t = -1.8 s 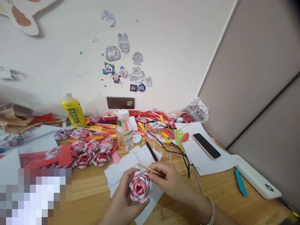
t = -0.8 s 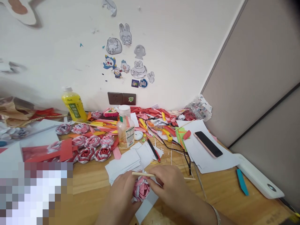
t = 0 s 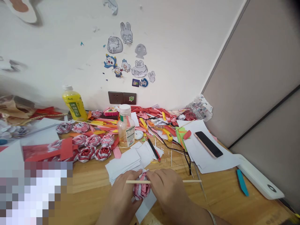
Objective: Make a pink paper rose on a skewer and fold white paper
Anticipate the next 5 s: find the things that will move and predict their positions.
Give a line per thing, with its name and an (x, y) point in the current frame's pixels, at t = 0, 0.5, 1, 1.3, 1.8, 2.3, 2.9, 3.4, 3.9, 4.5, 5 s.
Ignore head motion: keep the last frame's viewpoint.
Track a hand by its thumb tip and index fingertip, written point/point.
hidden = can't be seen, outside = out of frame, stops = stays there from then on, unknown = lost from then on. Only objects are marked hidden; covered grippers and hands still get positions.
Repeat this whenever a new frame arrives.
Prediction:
pink and white paper rose: (142, 187) (139, 183) (139, 180) (141, 180) (142, 180) (141, 183) (142, 182) (141, 184) (142, 185) (140, 183) (139, 182)
wooden stick: (163, 182) (161, 182) (161, 180) (161, 182) (161, 184) (160, 187) (160, 184) (158, 189) (157, 193) (155, 198) (155, 199)
left hand: (138, 189)/(142, 173) (138, 188)/(140, 171) (139, 186)/(142, 170) (137, 186)/(143, 167) (139, 185)/(145, 166) (140, 185)/(146, 167) (137, 188)/(144, 167) (137, 189)/(144, 169) (136, 197)/(145, 171) (134, 191)/(140, 168) (136, 190)/(142, 169)
right hand: (151, 179)/(147, 177) (151, 182)/(143, 174) (153, 180)/(143, 172) (154, 184)/(144, 175) (150, 187)/(142, 176) (149, 188)/(142, 179) (150, 188)/(142, 178) (145, 194)/(139, 183) (147, 195)/(140, 188) (144, 201)/(134, 191) (145, 201)/(135, 191)

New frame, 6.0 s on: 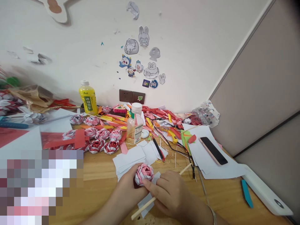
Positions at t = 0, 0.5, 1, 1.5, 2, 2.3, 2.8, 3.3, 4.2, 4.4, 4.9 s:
pink and white paper rose: (144, 174) (145, 175) (146, 175) (145, 176) (145, 176) (146, 176) (146, 179) (147, 181) (145, 176) (144, 175) (146, 178)
wooden stick: (162, 191) (163, 192) (170, 189) (169, 180) (168, 186) (168, 188) (166, 189) (165, 185) (170, 188) stops
left hand: (149, 182)/(151, 172) (152, 184)/(153, 173) (151, 187)/(149, 164) (149, 185)/(148, 162) (150, 185)/(147, 163) (151, 183)/(148, 163) (148, 184)/(152, 165) (149, 189)/(152, 167) (146, 181)/(148, 163) (146, 181)/(148, 163) (145, 184)/(149, 165)
right hand: (154, 194)/(143, 183) (156, 194)/(145, 182) (165, 189)/(155, 178) (164, 182)/(153, 168) (163, 186)/(151, 173) (161, 190)/(149, 181) (159, 190)/(148, 179) (161, 187)/(150, 176) (161, 190)/(150, 180) (161, 189)/(150, 177) (159, 189)/(149, 179)

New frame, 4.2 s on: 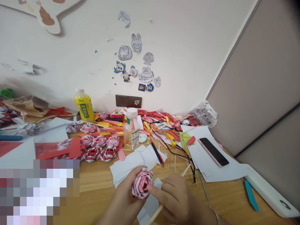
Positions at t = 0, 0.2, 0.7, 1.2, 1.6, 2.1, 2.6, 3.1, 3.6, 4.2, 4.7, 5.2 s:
pink and white paper rose: (142, 184) (142, 184) (144, 186) (144, 188) (147, 191) (147, 191) (145, 187) (141, 184) (139, 180) (140, 183) (141, 184) (143, 187)
wooden stick: (169, 196) (167, 195) (167, 196) (163, 193) (165, 189) (163, 196) (166, 197) (163, 198) (165, 197) (166, 191) (166, 191) (163, 195)
left hand: (145, 190)/(145, 170) (145, 189)/(145, 170) (143, 193)/(147, 172) (144, 196)/(148, 174) (146, 196)/(150, 176) (140, 195)/(149, 177) (139, 194)/(146, 172) (143, 190)/(144, 170) (143, 189)/(144, 168) (146, 190)/(142, 168) (147, 191)/(145, 172) (146, 193)/(149, 175)
right hand: (159, 199)/(147, 188) (159, 197)/(148, 185) (158, 198)/(146, 187) (157, 194)/(146, 183) (158, 189)/(147, 181) (152, 199)/(144, 191) (149, 203)/(140, 196) (153, 197)/(142, 189) (153, 200)/(142, 191) (159, 192)/(149, 177) (159, 191)/(147, 180) (155, 196)/(144, 187)

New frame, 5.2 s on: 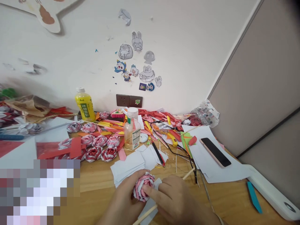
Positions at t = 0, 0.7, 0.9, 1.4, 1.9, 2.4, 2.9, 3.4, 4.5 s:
pink and white paper rose: (144, 187) (146, 190) (145, 189) (145, 192) (145, 188) (144, 187) (144, 190) (137, 179) (93, 162)
wooden stick: (165, 197) (165, 197) (169, 196) (168, 196) (168, 195) (171, 195) (173, 193) (174, 190) (176, 177)
left hand: (146, 193)/(150, 175) (150, 199)/(155, 183) (151, 200)/(154, 183) (151, 203)/(156, 185) (151, 197)/(154, 180) (149, 194)/(151, 175) (149, 200)/(152, 177) (145, 184)/(140, 169) (97, 167)/(97, 154)
right hand: (156, 197)/(145, 188) (158, 195)/(147, 189) (159, 197)/(149, 188) (158, 197)/(149, 189) (158, 196)/(149, 186) (161, 198)/(150, 189) (159, 199)/(150, 193) (160, 193)/(149, 186) (157, 182)/(150, 183)

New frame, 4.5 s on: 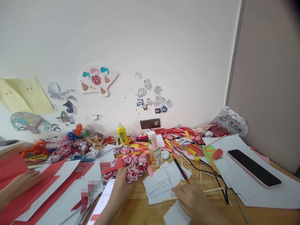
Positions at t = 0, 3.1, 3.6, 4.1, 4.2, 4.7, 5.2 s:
pink and white paper rose: (133, 174) (142, 152) stops
wooden stick: (202, 193) (192, 198) (191, 194) (190, 192) (191, 195) (187, 200) (188, 204)
white and pink paper rose: (117, 151) hidden (116, 162) (156, 174) (167, 182) (167, 188) (167, 189)
left hand: (135, 178)/(134, 168) (122, 153)/(121, 149) (118, 158)/(118, 155) (157, 177)/(155, 165) (170, 186)/(167, 173) (177, 201)/(172, 179) (174, 202)/(173, 181)
right hand: (183, 196)/(177, 196) (181, 199)/(178, 202) (180, 197)/(176, 199) (184, 193)/(173, 184) (184, 193)/(174, 183) (179, 198)/(172, 192) (180, 204)/(173, 195)

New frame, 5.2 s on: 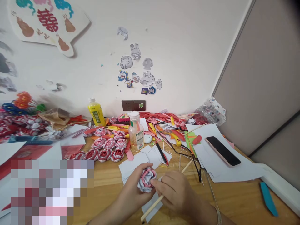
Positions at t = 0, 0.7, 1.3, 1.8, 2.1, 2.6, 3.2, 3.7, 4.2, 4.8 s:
white and pink paper rose: (147, 180) (148, 182) (148, 181) (147, 182) (148, 184) (150, 190) (149, 196) (150, 192) (150, 192) (149, 187)
left hand: (152, 187)/(152, 166) (150, 189)/(153, 167) (149, 188)/(153, 168) (147, 190)/(152, 169) (148, 190)/(154, 170) (155, 198)/(160, 182) (153, 206)/(157, 192) (156, 202)/(160, 185) (156, 199)/(159, 184) (152, 193)/(158, 179)
right hand: (159, 191)/(151, 182) (156, 191)/(149, 183) (159, 193)/(151, 182) (157, 196)/(147, 181) (157, 194)/(148, 183) (157, 187)/(158, 192) (155, 192)/(156, 195) (157, 187)/(160, 191) (156, 189)/(156, 192) (155, 188)/(155, 191)

